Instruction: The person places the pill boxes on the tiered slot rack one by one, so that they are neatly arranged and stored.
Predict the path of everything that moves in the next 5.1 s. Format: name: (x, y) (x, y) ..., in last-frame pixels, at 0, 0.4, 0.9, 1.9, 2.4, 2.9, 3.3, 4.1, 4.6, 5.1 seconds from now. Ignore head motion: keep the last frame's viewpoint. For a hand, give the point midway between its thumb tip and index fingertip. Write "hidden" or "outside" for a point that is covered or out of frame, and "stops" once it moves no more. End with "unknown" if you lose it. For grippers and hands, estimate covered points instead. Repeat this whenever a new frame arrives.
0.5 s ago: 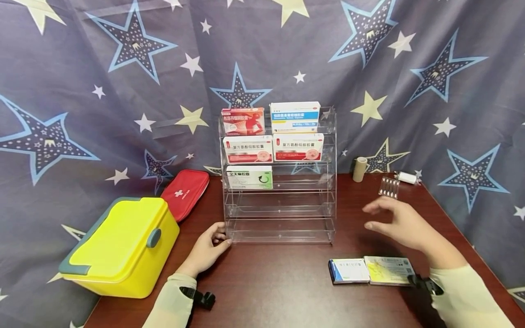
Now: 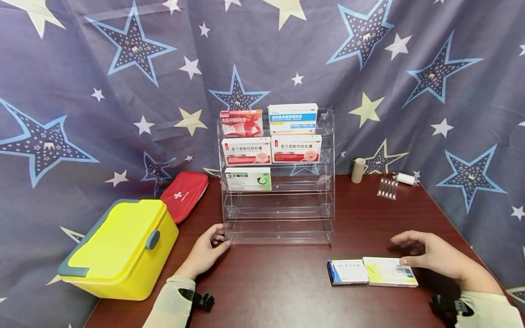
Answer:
yellow and white pill box: (390, 272) (390, 272) (391, 269) (394, 258) (395, 251) (385, 207) (338, 164) (295, 175) stops
right hand: (388, 249) (390, 258) (395, 260) (402, 247) (403, 243) (400, 207) (355, 163) (305, 170) stops

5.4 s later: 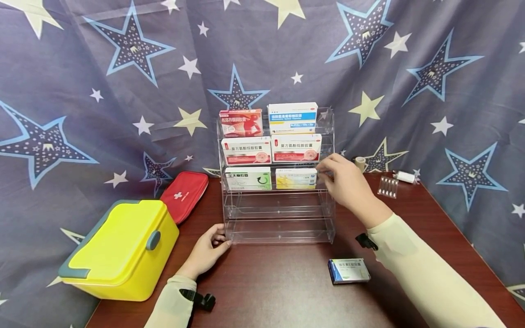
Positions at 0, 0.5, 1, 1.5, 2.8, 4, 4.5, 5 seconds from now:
small white pill box with a blue end: (349, 271) (349, 271) (349, 271) (349, 272) (343, 244) (245, 205) stops
right hand: (314, 173) (344, 226) (349, 253) (352, 267) (349, 238) (248, 203) stops

